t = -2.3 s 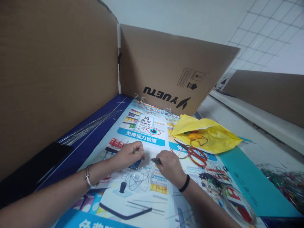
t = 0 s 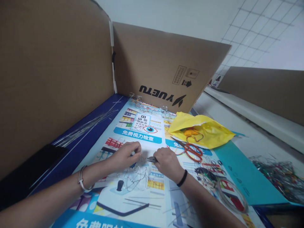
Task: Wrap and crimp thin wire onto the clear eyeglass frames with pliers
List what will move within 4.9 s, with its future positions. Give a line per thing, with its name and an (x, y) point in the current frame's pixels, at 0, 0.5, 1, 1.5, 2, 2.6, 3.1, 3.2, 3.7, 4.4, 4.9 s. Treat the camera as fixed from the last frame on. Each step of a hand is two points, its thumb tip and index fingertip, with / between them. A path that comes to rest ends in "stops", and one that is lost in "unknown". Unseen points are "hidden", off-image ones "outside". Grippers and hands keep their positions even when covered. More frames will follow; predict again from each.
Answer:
small dark pliers: (152, 160) (152, 160) (153, 158) (153, 157) (156, 154) (150, 158) stops
right hand: (155, 159)/(156, 160) (154, 160)/(155, 161) (153, 158)/(155, 160) (153, 157)/(156, 159) (156, 154)/(158, 154) (154, 156)/(157, 157) (154, 155)/(154, 154) (155, 155)/(153, 153) (155, 154)/(155, 154) (155, 154)/(154, 155) (155, 154)/(155, 157)

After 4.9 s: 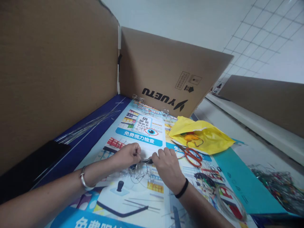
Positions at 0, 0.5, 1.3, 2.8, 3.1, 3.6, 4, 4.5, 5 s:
right hand: (156, 157)/(156, 159) (157, 164)/(158, 166) (157, 163)/(158, 163) (156, 159)/(156, 161) (158, 163)/(157, 165) (159, 165)/(159, 168) (157, 162)/(156, 164) (157, 159)/(157, 161) (157, 158)/(157, 160)

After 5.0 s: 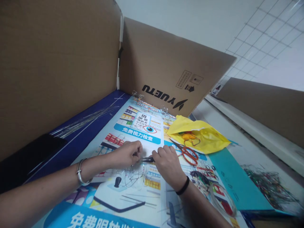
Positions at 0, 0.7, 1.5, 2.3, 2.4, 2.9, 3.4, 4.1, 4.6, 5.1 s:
small dark pliers: (149, 160) (151, 158) (151, 158) (148, 160) (148, 160) (147, 161) (146, 162) (145, 163) stops
right hand: (155, 156)/(155, 157) (155, 157)/(157, 157) (156, 159)/(157, 159) (151, 162)/(153, 164) (151, 162)/(154, 164) (153, 162)/(154, 164) (155, 159)/(155, 162) (154, 160)/(153, 163) (153, 164)/(153, 166) (156, 167)/(154, 169)

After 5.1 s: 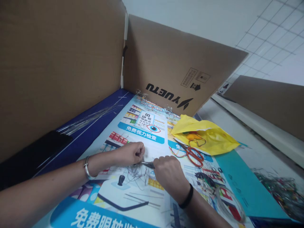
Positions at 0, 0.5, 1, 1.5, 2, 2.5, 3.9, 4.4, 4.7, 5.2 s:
small dark pliers: (150, 165) (155, 160) (155, 160) (154, 161) (154, 161) (155, 163) (154, 160) stops
left hand: (138, 158)/(143, 157) (143, 154)/(146, 150) (141, 155)/(145, 156) (141, 156)/(145, 159) (139, 156)/(144, 159) (139, 156)/(144, 160) (141, 159)/(145, 162) (144, 158)/(144, 160) stops
right hand: (160, 167)/(158, 169) (158, 162)/(161, 165) (153, 161)/(159, 167) (155, 163)/(158, 166) (158, 161)/(158, 163) (161, 163)/(161, 164) (157, 161)/(157, 162) (153, 161)/(158, 167) stops

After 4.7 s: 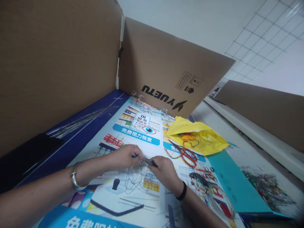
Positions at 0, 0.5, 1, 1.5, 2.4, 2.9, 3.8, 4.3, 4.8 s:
small dark pliers: (151, 162) (152, 162) (152, 162) (150, 163) (149, 164) (148, 165) (154, 159) (155, 157) (153, 159)
thin silver wire frame: (135, 175) (135, 175) (136, 174) (135, 176) (134, 177) (134, 178) (135, 173) (136, 169) (137, 168)
left hand: (139, 162)/(141, 163) (139, 161)/(140, 163) (139, 160)/(140, 163) (138, 164)/(139, 167) (137, 164)/(136, 169) (135, 164)/(136, 169) (137, 158)/(138, 162) (137, 154)/(136, 158) (138, 156)/(141, 155)
right hand: (148, 164)/(152, 169) (148, 163)/(153, 170) (150, 163)/(153, 168) (152, 163)/(151, 165) (155, 163)/(156, 165) (155, 166)/(155, 166) (159, 162)/(159, 162) (161, 156)/(162, 157) (160, 160)/(159, 162)

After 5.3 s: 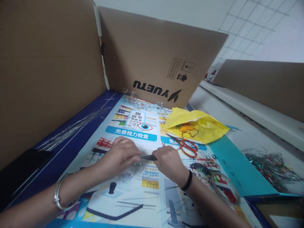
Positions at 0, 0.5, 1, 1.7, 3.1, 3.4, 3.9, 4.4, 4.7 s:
small dark pliers: (150, 158) (156, 150) (146, 158) (147, 158) (146, 160) (145, 160) (148, 158) (152, 155) (151, 155)
thin silver wire frame: (133, 170) (132, 174) (131, 176) (134, 178) (133, 180) (133, 180) (134, 176) stops
left hand: (139, 159)/(143, 157) (132, 148)/(131, 153) (129, 147)/(130, 150) (134, 154)/(137, 156) (135, 158)/(134, 163) (135, 159)/(135, 163) (135, 154)/(138, 158) stops
right hand: (157, 158)/(157, 160) (150, 153)/(153, 157) (141, 167)/(144, 163) (146, 165)/(142, 166) (144, 166)/(140, 158) (144, 166)/(140, 158) (142, 165)/(142, 158) (145, 162)/(145, 157) (145, 163)/(146, 160)

